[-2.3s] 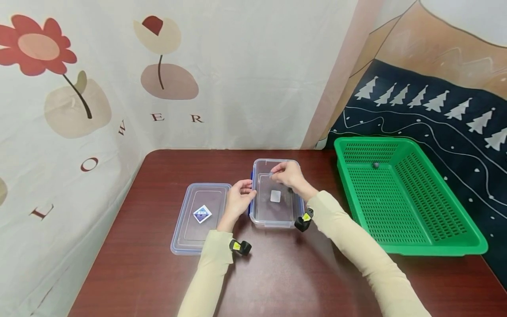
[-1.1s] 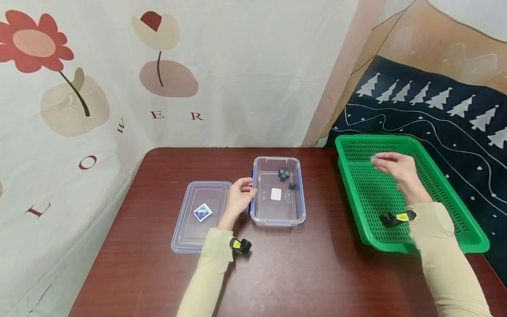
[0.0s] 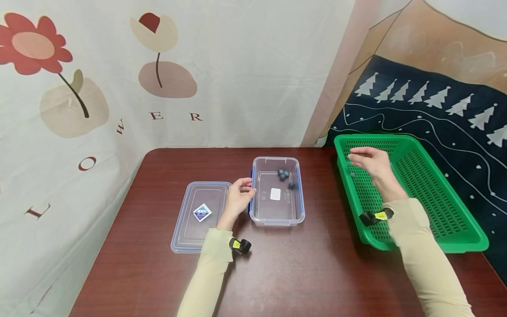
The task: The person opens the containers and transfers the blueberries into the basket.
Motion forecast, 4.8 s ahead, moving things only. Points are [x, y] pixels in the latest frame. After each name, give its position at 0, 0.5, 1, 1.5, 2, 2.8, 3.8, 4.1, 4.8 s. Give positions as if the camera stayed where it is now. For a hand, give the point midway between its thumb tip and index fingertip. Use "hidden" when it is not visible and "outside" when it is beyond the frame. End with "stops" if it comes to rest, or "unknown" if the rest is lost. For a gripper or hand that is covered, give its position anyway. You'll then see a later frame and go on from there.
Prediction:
blueberry: [282, 178] [282, 178] [282, 178] [281, 177] [281, 176] [276, 181] [286, 162] [308, 157] [373, 159]
right hand: [343, 153] [301, 157] [276, 166] [271, 170] [269, 177] [267, 187] [279, 164] [303, 155] [367, 155]

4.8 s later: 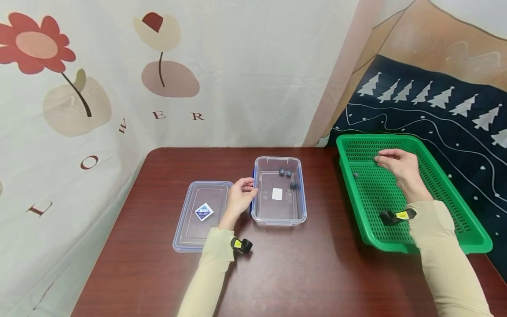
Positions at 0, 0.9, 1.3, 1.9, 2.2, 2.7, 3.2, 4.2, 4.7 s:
blueberry: [376, 159] [365, 177] stops
blueberry: [293, 186] [293, 186] [293, 186] [293, 186] [293, 186] hidden hidden [281, 190] [277, 192]
right hand: [370, 155] [361, 156] [326, 154] [293, 165] [283, 173] [278, 179] [278, 180] [271, 189] [270, 195]

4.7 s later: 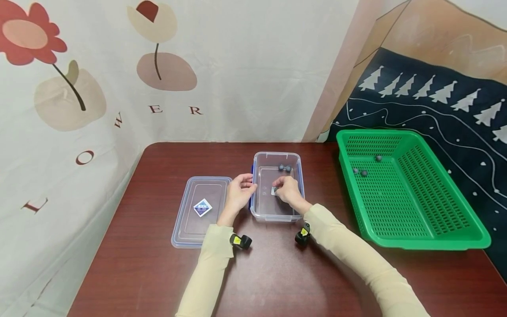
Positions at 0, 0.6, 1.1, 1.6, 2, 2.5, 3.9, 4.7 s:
blueberry: [276, 188] [277, 181] [295, 155] [340, 141] [373, 146] [385, 158] hidden [362, 179]
right hand: [269, 191] [268, 179] [289, 155] [333, 139] [366, 143] [376, 154] [319, 141] [277, 153]

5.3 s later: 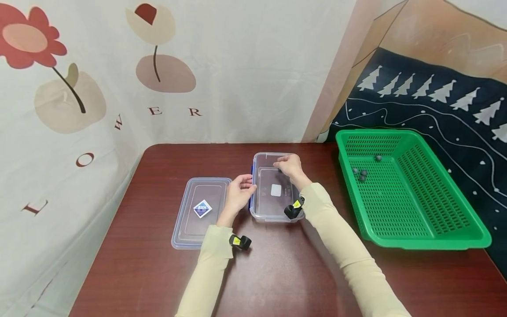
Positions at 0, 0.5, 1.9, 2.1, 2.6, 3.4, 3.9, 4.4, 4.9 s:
blueberry: [279, 168] [278, 168] [272, 168] [273, 161] [290, 146] [362, 141] [379, 155] [372, 160] [372, 160]
right hand: [269, 162] [271, 165] [263, 168] [265, 163] [284, 145] [356, 139] [370, 150] [371, 149] [336, 141]

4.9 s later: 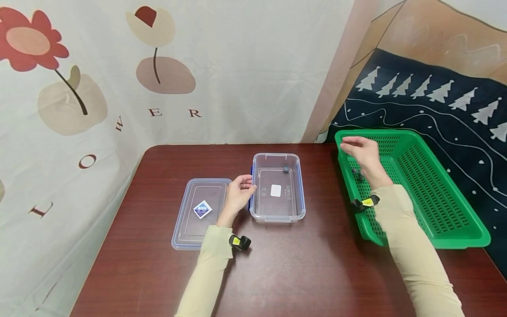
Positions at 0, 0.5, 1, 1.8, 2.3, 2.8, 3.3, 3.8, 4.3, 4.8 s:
blueberry: [286, 169] [286, 169] [286, 169] [286, 169] [283, 171] [278, 172] [277, 176] [273, 182] stops
right hand: [335, 142] [298, 148] [280, 160] [274, 167] [272, 169] [271, 172] [268, 175] [268, 182] stops

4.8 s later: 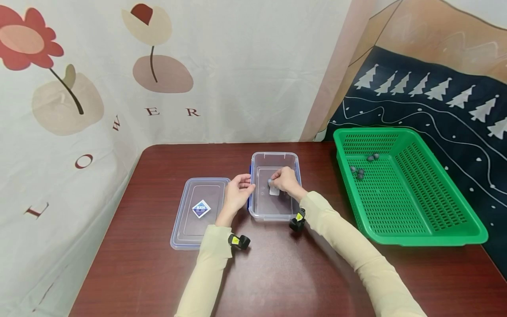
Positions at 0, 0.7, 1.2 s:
blueberry: [271, 182] [282, 158] [319, 138]
right hand: [264, 182] [275, 160] [314, 139]

